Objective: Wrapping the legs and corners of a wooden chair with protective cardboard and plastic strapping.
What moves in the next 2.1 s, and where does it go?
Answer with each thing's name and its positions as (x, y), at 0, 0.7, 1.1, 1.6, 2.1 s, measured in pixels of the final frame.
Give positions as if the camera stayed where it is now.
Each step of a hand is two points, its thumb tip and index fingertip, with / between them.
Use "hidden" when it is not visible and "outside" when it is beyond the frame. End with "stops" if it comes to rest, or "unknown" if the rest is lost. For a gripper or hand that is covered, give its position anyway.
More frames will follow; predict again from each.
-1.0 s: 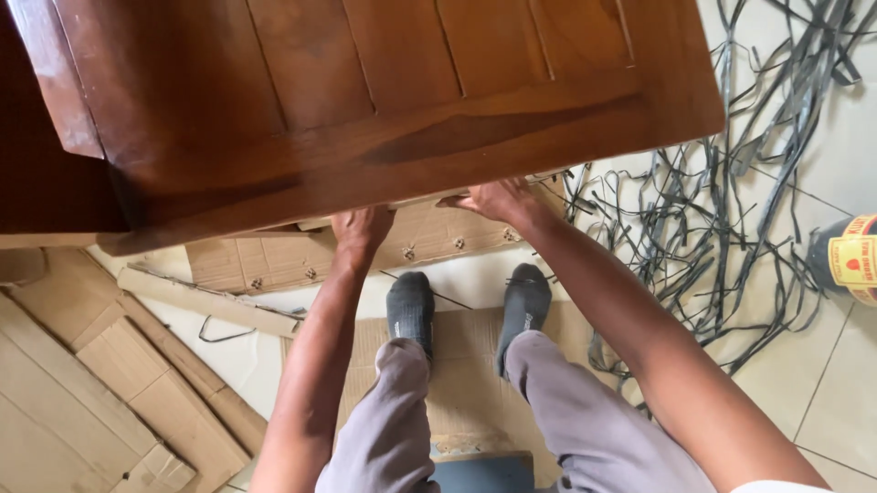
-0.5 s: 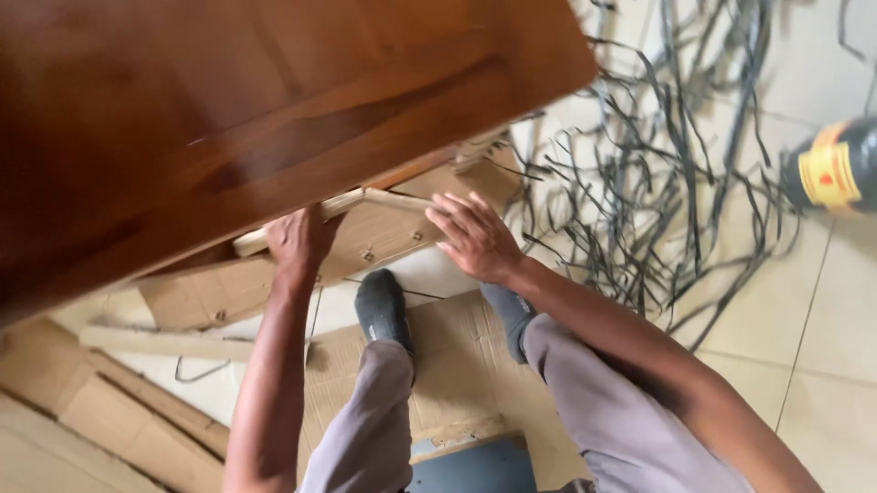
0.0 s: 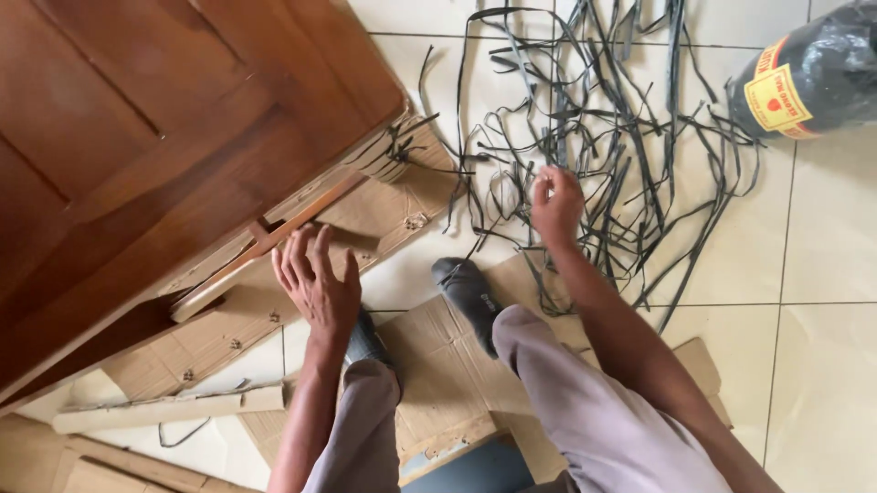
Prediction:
folded cardboard strip: (271, 262) (286, 236) (294, 211) (286, 216) (282, 221)
black plastic strap: (551, 175) (555, 143) (449, 193) (393, 207) (403, 229)
left hand: (346, 249)/(328, 221) (350, 253)/(330, 234) (355, 208)/(343, 193) (315, 186)/(346, 196) (356, 188)/(350, 177)
right hand: (540, 178)/(541, 168) (551, 157)/(553, 159) (454, 215)/(447, 208) (410, 207)/(376, 194) (400, 234)/(386, 216)

